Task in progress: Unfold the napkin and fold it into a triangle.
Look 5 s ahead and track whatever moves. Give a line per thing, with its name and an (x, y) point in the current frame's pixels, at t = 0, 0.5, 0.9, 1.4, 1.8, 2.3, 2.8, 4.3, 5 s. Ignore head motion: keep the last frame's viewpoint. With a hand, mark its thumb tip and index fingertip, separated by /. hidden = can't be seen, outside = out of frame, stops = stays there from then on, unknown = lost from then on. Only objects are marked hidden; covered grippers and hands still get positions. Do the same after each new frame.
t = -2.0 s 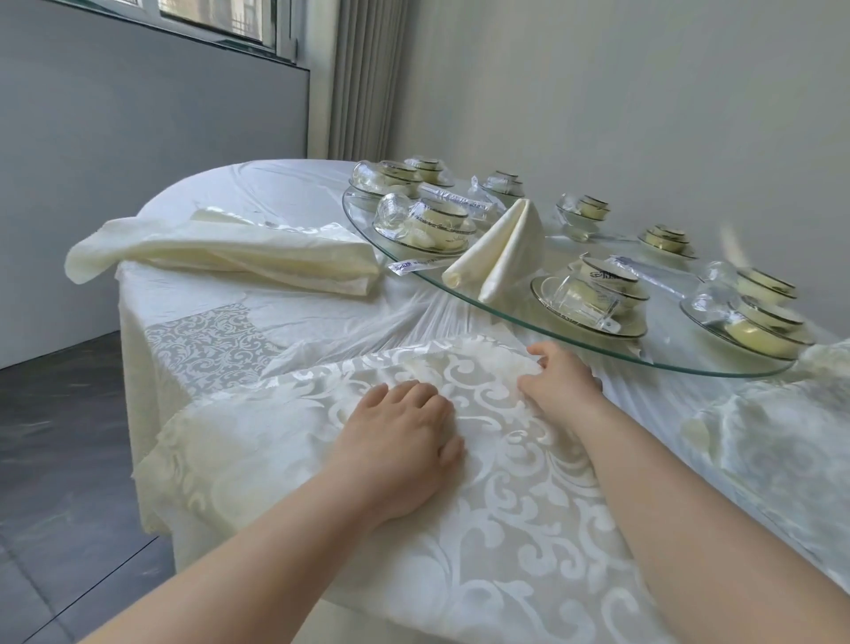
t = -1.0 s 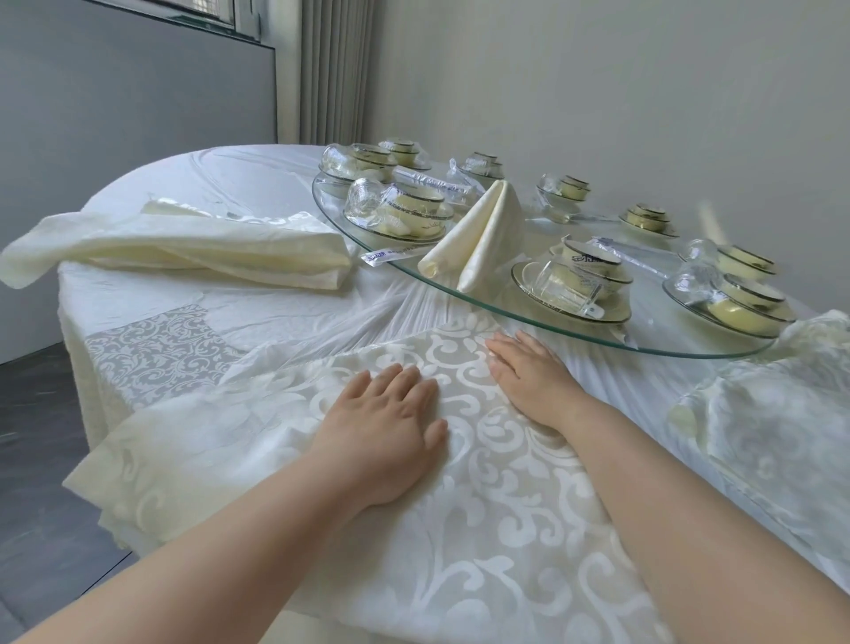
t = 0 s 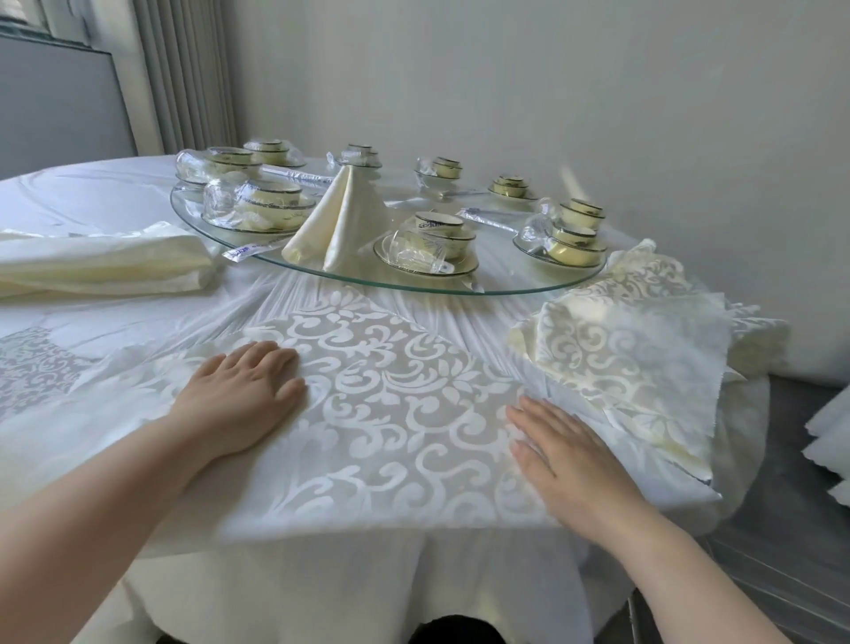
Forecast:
cream patterned cloth napkin: (352, 432) (353, 412) (353, 410) (366, 416) (329, 434) (329, 451) (331, 455) (288, 419) (259, 436)
left hand: (305, 364)/(303, 330) (459, 509)/(425, 470) (436, 489)/(408, 468) (400, 499)/(426, 439) (414, 535)/(422, 468) (221, 417)/(316, 349) (321, 429)/(320, 422) (376, 543)/(370, 466) (39, 530)/(66, 492)
right hand: (505, 422)/(493, 386) (532, 424)/(521, 387) (589, 516)/(553, 457) (742, 439)/(744, 451) (674, 268)/(664, 288) (389, 298)/(394, 314) (372, 303)/(377, 305) (484, 363)/(475, 331) (312, 528)/(330, 525)

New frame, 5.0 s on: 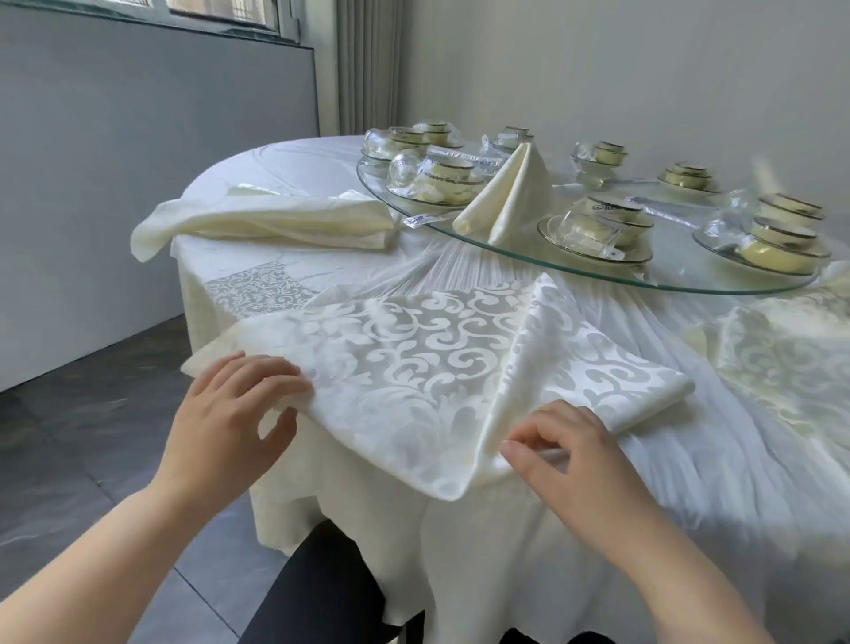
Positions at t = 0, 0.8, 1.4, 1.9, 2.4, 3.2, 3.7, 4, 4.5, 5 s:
cream patterned cloth napkin: (452, 372) (445, 372) (467, 368) (475, 409) (503, 385) (497, 384) (508, 361) (507, 359) (502, 363) (508, 357)
left hand: (294, 404)/(309, 382) (172, 351)/(179, 345) (272, 174)/(291, 157) (494, 292)/(485, 289) (514, 269)/(513, 271) (545, 318)/(537, 299) (528, 407)/(514, 363) (466, 449)/(514, 401) (490, 462)/(518, 427) (505, 452)/(509, 441)
right hand: (498, 457)/(507, 462) (488, 494)/(479, 452) (485, 452)/(496, 462) (533, 351)/(521, 333) (561, 347)/(530, 320) (543, 347)/(531, 321) (542, 349)/(527, 325) (513, 368)/(503, 334) (511, 366)/(502, 337) (500, 398)/(491, 349)

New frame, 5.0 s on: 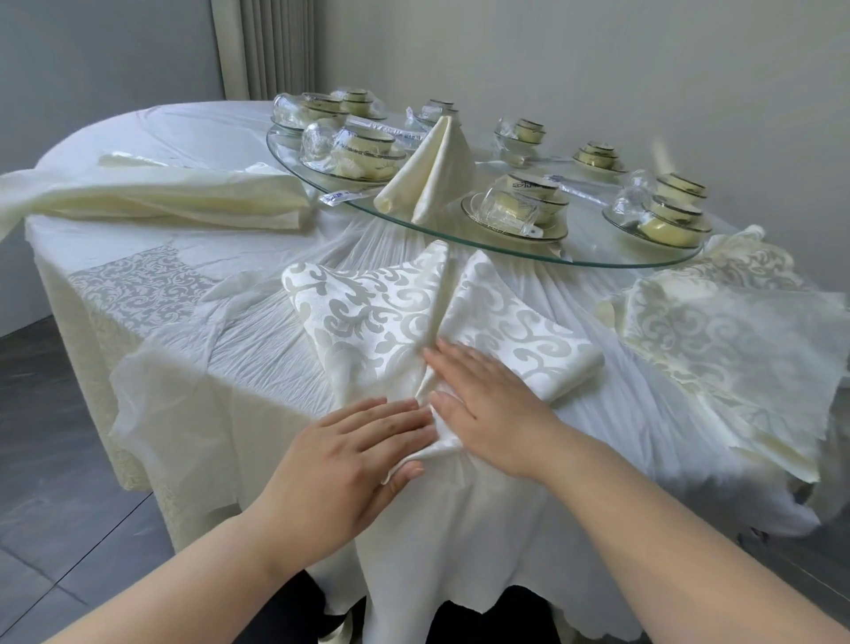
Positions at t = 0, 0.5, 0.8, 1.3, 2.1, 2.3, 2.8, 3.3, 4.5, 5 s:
cream patterned cloth napkin: (432, 343) (430, 358) (432, 356) (431, 355) (430, 360) (430, 357) (436, 347) (447, 327) (447, 370) (447, 372)
left hand: (429, 443)/(436, 428) (433, 457)/(444, 429) (363, 325)/(383, 289) (357, 324)/(393, 286) (383, 295)/(380, 267) (370, 289)/(380, 264) (400, 424)/(429, 399) (437, 395)/(469, 375) (470, 225)/(471, 244) (457, 268)/(455, 277)
right hand: (426, 384)/(416, 334) (506, 307)/(505, 282) (474, 309)/(478, 280) (436, 297)/(421, 277) (436, 304)/(422, 283) (445, 298)/(441, 263) (459, 473)/(453, 412) (460, 388)/(438, 381) (478, 260)/(504, 272) (477, 285)/(488, 288)

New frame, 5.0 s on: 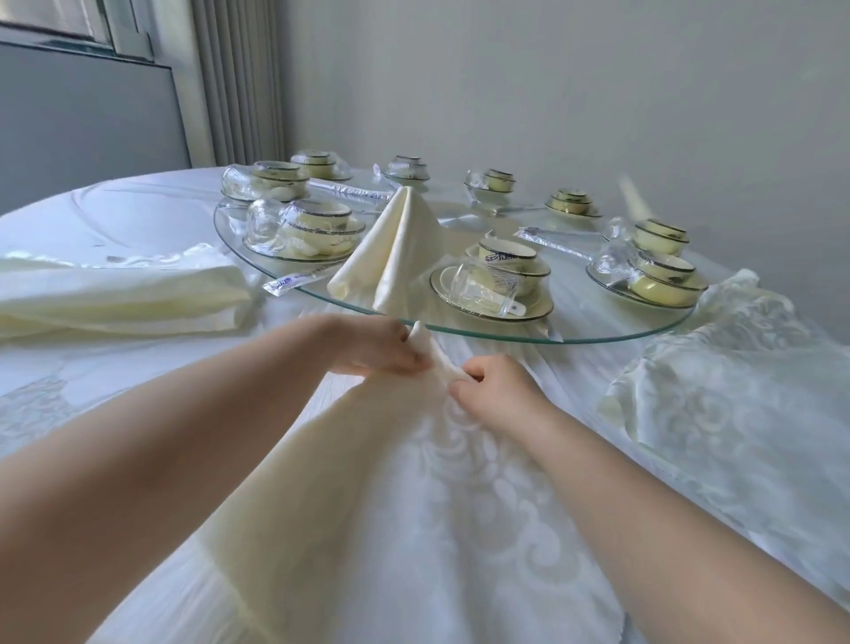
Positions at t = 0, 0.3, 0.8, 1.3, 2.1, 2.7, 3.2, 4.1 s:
cream patterned cloth napkin: (425, 511) (423, 508) (432, 527) (430, 549) (424, 584) (427, 597) (433, 591) (451, 578)
left hand: (429, 368)/(426, 381) (400, 397)/(398, 342) (296, 456)/(312, 421) (264, 449)/(280, 447) (236, 495)/(280, 472) (196, 496)/(219, 499) outside/(433, 456) outside/(442, 473)
right hand: (455, 386)/(468, 396) (466, 394)/(465, 382) (544, 453)/(530, 446) (577, 459)/(577, 476) (610, 494)/(569, 459) (597, 546)/(569, 539) (564, 587)/(512, 484) (565, 476)/(567, 420)

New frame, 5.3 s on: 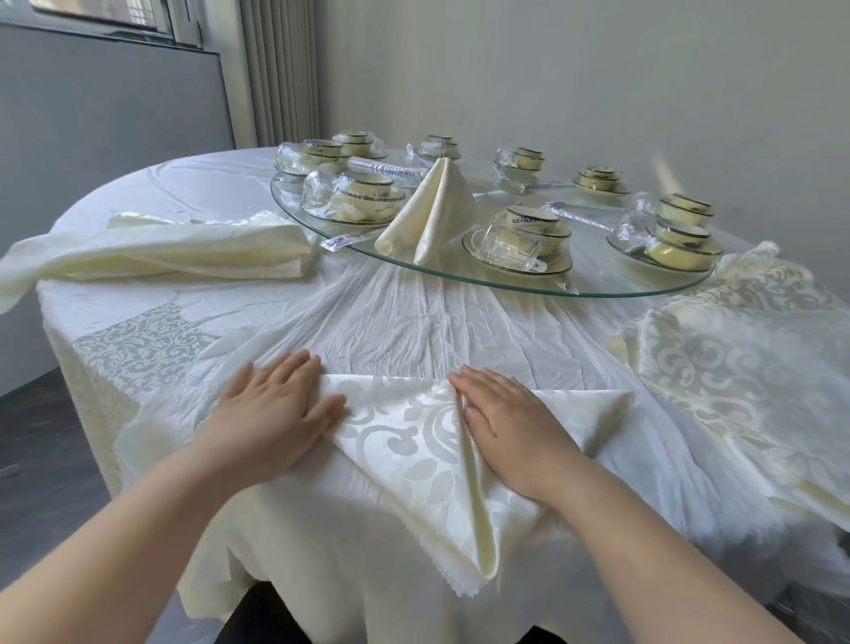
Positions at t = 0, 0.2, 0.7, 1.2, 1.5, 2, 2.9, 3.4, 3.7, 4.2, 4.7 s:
cream patterned cloth napkin: (445, 451) (451, 451) (456, 452) (466, 455) (466, 391) (394, 370) (399, 427) (412, 432) (419, 428) (392, 413) (385, 414)
left hand: (343, 380)/(323, 336) (353, 396)/(328, 358) (355, 407)/(332, 385) (354, 402)/(336, 394) (352, 332)/(333, 323) (263, 362)/(264, 381) (374, 411)/(388, 371) (396, 371)/(397, 382) (397, 394)/(401, 425) (227, 401)/(183, 380) (289, 376)/(211, 342)
right hand: (458, 395)/(437, 355) (461, 390)/(450, 359) (415, 412)/(417, 388) (512, 413)/(503, 399) (526, 358)/(539, 351) (491, 422)/(487, 403) (442, 361)/(423, 323) (429, 357)/(435, 364) (428, 347)/(418, 335) (415, 382)/(415, 382) (413, 382)/(415, 381)

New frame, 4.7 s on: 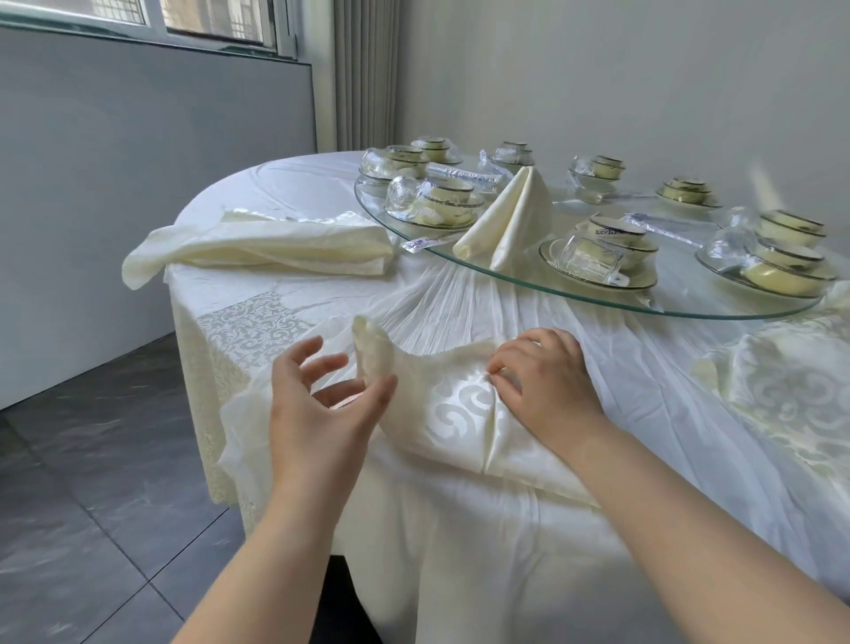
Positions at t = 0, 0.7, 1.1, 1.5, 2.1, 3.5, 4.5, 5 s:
cream patterned cloth napkin: (465, 412) (523, 390) (540, 415) (540, 421) (579, 446) (527, 390) (538, 426) (600, 399)
left hand: (385, 366)/(323, 328) (576, 436)/(609, 425) (627, 473)/(650, 480) (672, 488)/(656, 486) (592, 456)/(594, 447) (593, 472)/(575, 463) (565, 358)/(564, 336) (564, 364)/(552, 367)
right hand: (488, 384)/(491, 383) (592, 385)/(603, 385) (632, 442)/(656, 450) (654, 429)/(659, 443) (647, 442)/(594, 399) (603, 452)/(584, 451) (561, 483)/(539, 469) (611, 385)/(607, 387)

